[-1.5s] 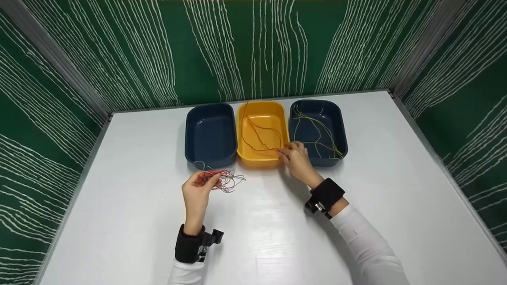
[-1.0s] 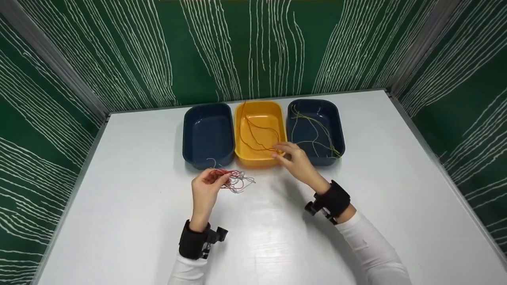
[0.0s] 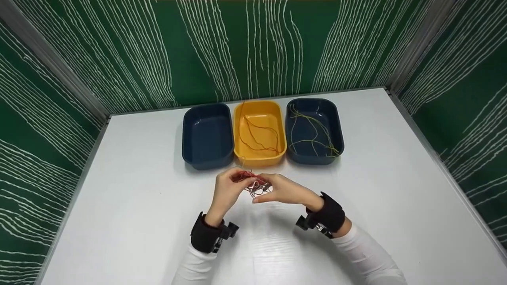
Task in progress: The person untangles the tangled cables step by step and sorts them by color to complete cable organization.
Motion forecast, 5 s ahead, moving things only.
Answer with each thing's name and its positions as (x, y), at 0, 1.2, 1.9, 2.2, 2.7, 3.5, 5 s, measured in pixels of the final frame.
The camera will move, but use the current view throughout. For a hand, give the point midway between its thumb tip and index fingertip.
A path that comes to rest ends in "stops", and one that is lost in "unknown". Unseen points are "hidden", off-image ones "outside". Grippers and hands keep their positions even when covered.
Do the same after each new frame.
tangled bundle of red and gray cables: (257, 184) (261, 184) (261, 186) (262, 188) (264, 185) (267, 193) (279, 188)
left hand: (264, 175) (263, 172) (262, 174) (263, 175) (264, 176) (269, 176) (252, 175)
right hand: (261, 190) (270, 192) (268, 192) (266, 191) (267, 181) (264, 189) (277, 186)

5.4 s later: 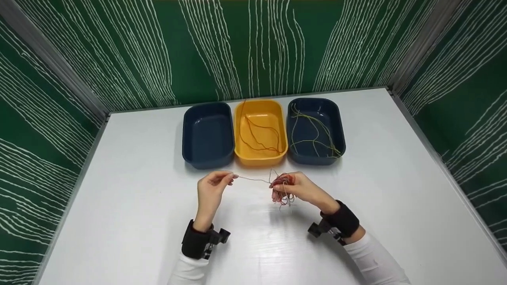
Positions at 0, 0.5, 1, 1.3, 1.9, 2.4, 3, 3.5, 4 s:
tangled bundle of red and gray cables: (283, 188) (290, 186) (294, 184) (295, 183) (298, 185) (314, 180) (308, 181) stops
thin gray cable: (253, 180) (247, 175) (243, 175) (242, 174) (241, 174) (249, 173) (258, 172) (255, 176) (253, 175)
left hand: (242, 173) (221, 167) (212, 167) (208, 166) (205, 165) (188, 167) (222, 160) (229, 162) (226, 166)
right hand: (282, 188) (291, 184) (296, 184) (297, 184) (298, 185) (317, 180) (311, 181) (307, 184) (307, 184)

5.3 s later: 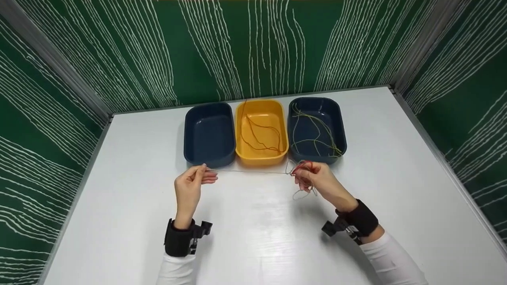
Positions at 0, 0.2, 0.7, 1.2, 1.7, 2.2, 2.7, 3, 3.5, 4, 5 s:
tangled bundle of red and gray cables: (303, 174) (303, 174) (302, 172) (314, 169) (326, 165) (323, 165) (319, 166) (318, 167) (320, 167) (320, 168) (317, 171)
thin gray cable: (249, 173) (246, 173) (242, 172) (195, 166) (195, 159) (192, 149) (189, 135) (192, 134) (193, 132) (206, 136) (214, 136)
left hand: (218, 167) (213, 168) (209, 167) (168, 170) (162, 165) (153, 158) (158, 149) (165, 146) (177, 140) (193, 143) (210, 150)

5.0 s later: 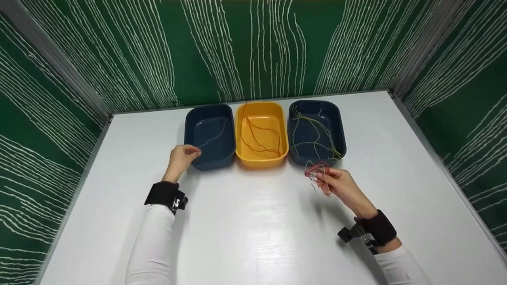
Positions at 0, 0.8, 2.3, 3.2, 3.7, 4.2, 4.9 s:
tangled bundle of red and gray cables: (317, 173) (315, 174) (289, 178) (297, 177) stops
thin gray cable: hidden hidden hidden (278, 193) (269, 184) (269, 187) (266, 182)
left hand: (210, 151) (212, 151) (290, 185) (270, 185) (257, 182) (255, 180) (253, 176)
right hand: (327, 174) (326, 175) (297, 178) (304, 176) (306, 179) (304, 182) (303, 184)

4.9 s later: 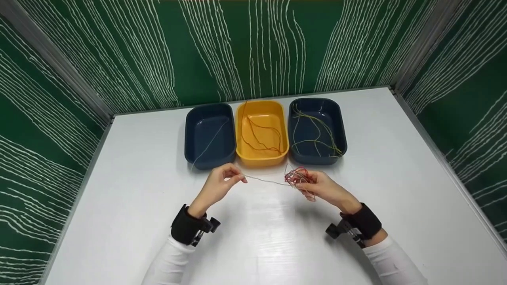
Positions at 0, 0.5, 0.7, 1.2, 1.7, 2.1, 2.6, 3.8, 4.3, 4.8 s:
tangled bundle of red and gray cables: (299, 178) (304, 171) (306, 173) (315, 169) (324, 167) (341, 165) (334, 172) (336, 176) stops
thin gray cable: (267, 180) (266, 175) (266, 176) (262, 172) (256, 170) (201, 171) (189, 160) (196, 136) (200, 128) (208, 126)
left hand: (254, 175) (247, 177) (245, 177) (227, 172) (207, 169) (179, 167) (167, 160) (178, 137) (187, 127) (198, 123)
right hand: (304, 183) (311, 171) (314, 171) (325, 168) (333, 167) (347, 164) (344, 170) (346, 174) stops

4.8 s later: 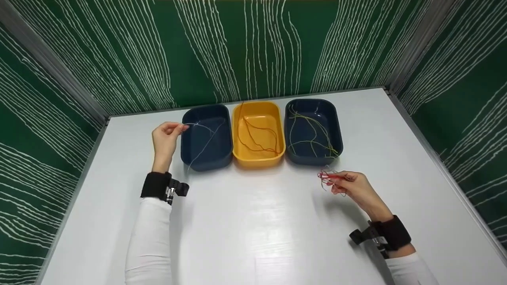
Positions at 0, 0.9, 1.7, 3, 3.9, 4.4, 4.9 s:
tangled bundle of red and gray cables: (330, 178) (326, 180) (317, 180) (287, 179) (285, 182) (288, 183) (295, 186)
thin gray cable: (204, 127) (208, 138) (213, 138) stops
left hand: (194, 124) (208, 146) (203, 150) (287, 187) (289, 194) (283, 196) (268, 191)
right hand: (341, 176) (336, 178) (328, 178) (295, 178) (290, 185) (294, 184) (305, 185)

